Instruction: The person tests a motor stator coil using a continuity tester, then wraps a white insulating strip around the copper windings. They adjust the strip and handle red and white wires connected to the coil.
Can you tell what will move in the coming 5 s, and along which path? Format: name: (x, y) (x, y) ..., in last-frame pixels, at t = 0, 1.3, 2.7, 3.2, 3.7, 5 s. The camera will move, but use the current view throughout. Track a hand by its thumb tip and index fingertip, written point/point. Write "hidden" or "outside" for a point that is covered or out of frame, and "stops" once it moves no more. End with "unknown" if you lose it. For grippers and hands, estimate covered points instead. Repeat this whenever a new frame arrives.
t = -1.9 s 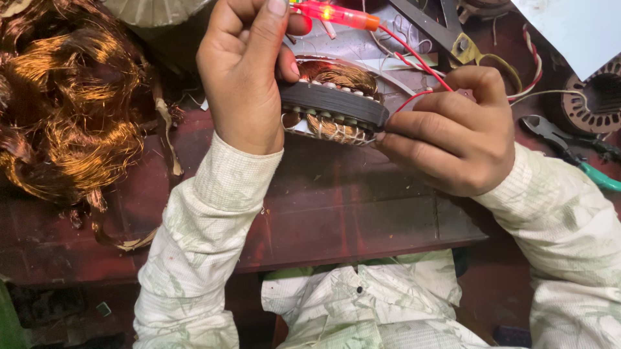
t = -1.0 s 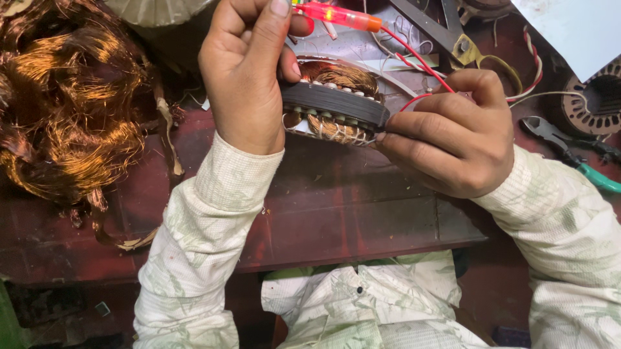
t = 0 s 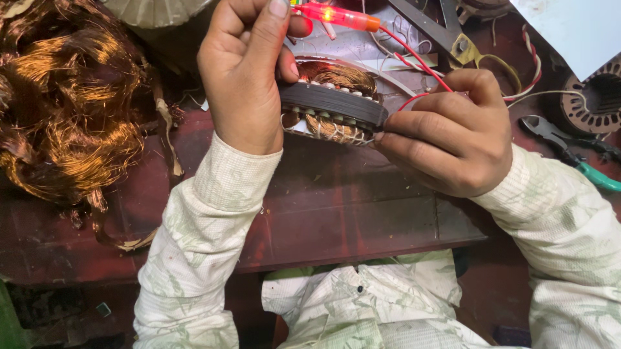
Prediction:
left hand: (275, 6)/(281, 19) (273, 8)/(278, 6) stops
right hand: (382, 140)/(382, 133) (384, 145)/(384, 137) (416, 75)/(420, 75) (413, 93)/(417, 87) stops

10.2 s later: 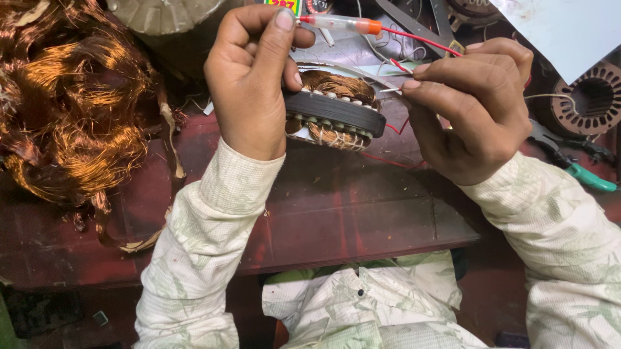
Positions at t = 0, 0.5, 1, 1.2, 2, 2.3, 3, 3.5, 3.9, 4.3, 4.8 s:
copper-wound motor stator: (333, 110) (333, 110) (334, 110) (334, 110) (333, 110) (332, 110) (331, 112) (330, 114) (330, 116) (327, 117) (332, 132)
orange continuity tester with red lead: (341, 22) (341, 23) (341, 23) (342, 21) (340, 21) (339, 21) (337, 23) (442, 46) (429, 38) (412, 53) (416, 47)
left hand: (281, 20)/(285, 24) (281, 21)/(285, 19) (282, 20)/(286, 23) (284, 21)/(286, 25) (282, 22)/(282, 19) (281, 21)/(282, 19) (281, 21)/(283, 20) (260, 17)/(283, 21) (246, 15)/(274, 5) (242, 19)/(266, 6) (243, 34)/(271, 20)
right hand: (414, 96)/(414, 87) (413, 96)/(410, 90) (410, 91)/(413, 83) (410, 84)/(408, 70) (384, 93)/(389, 84) (381, 100)/(388, 85) (385, 96)/(397, 82) (460, 58)/(478, 21) (461, 50)/(465, 27) (419, 60)/(430, 21) (357, 186)/(346, 110)

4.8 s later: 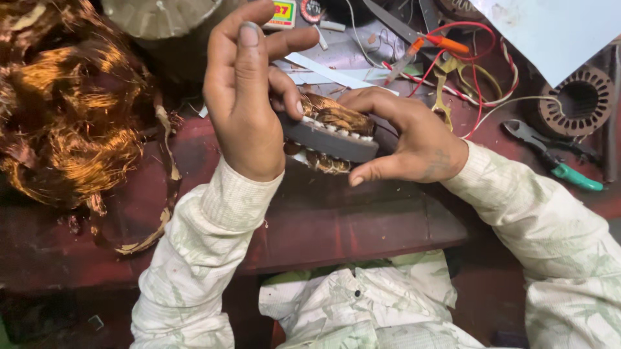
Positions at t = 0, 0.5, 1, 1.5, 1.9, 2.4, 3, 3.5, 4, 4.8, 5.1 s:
copper-wound motor stator: (329, 134) (332, 116) (324, 120) (320, 116) stops
left hand: (243, 38)/(270, 25) (165, 16)/(205, 2) (242, 9)/(254, 20) (218, 5)/(221, 11) (267, 28)/(262, 27) (278, 28)/(272, 22) (275, 27)/(272, 24) (278, 34)/(273, 30) (277, 38)/(275, 31) (291, 63)/(287, 52) (292, 64)/(286, 56)
right hand: (353, 187)/(342, 113) (368, 151)/(345, 141) (377, 168)/(338, 142) (397, 104)/(392, 88) (370, 143)/(354, 122) (348, 168)/(345, 156) (340, 166)/(354, 152) (347, 169)/(354, 145) (355, 165)/(358, 154) (369, 148)/(361, 135) (377, 147)/(357, 146)

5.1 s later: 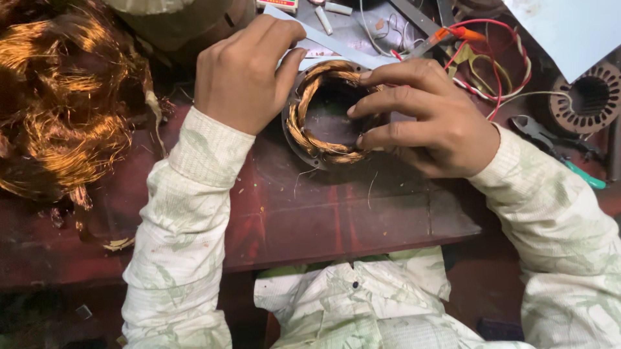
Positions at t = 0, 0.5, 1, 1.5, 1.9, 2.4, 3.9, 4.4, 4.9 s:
white insulating strip: (314, 63) (314, 63) (315, 61) (397, 2) (441, 191) hidden (319, 153) (329, 147) (333, 152)
left hand: (296, 56)/(292, 46) (294, 50)/(293, 36) (295, 75)/(292, 59) (274, 26)/(266, 13) (324, 125)/(319, 103) (288, 31)/(271, 20) (285, 125)/(299, 114) stops
right hand: (383, 144)/(365, 143) (399, 131)/(400, 124) (472, 79)/(471, 68) (469, 95)/(475, 85) (385, 240)/(373, 256) (479, 102)/(500, 68) (351, 171)/(339, 155) (352, 157)/(348, 142) (367, 168)/(359, 159)

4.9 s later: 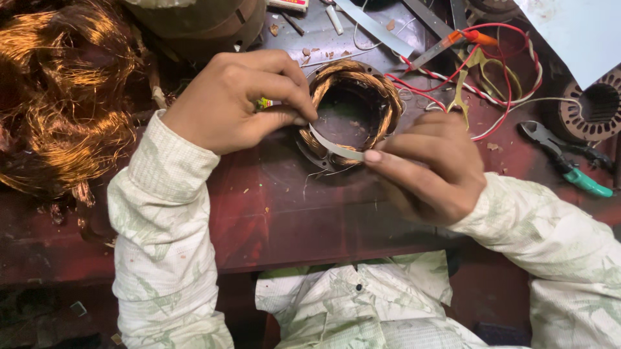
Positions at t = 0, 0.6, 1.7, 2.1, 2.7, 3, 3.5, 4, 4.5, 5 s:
white insulating strip: (349, 154) (392, 139) (408, 146) (406, 129) (401, 132) (403, 126) (298, 191) (350, 195) (264, 181) (296, 198)
left hand: (295, 123)/(310, 111) (303, 121)/(311, 110) (301, 119)/(307, 108) (306, 120)/(309, 107) (303, 121)/(307, 108) (302, 120)/(307, 108) (305, 102)/(305, 89) (302, 98)/(302, 88) stops
right hand: (378, 170)/(372, 160) (366, 174)/(370, 157) (388, 210)/(370, 199) (381, 188)/(379, 159) (366, 184)/(353, 157) (365, 183)/(356, 153) (345, 158)/(355, 141) (343, 149)/(377, 150) (344, 153)/(358, 134) (335, 153)/(357, 144)

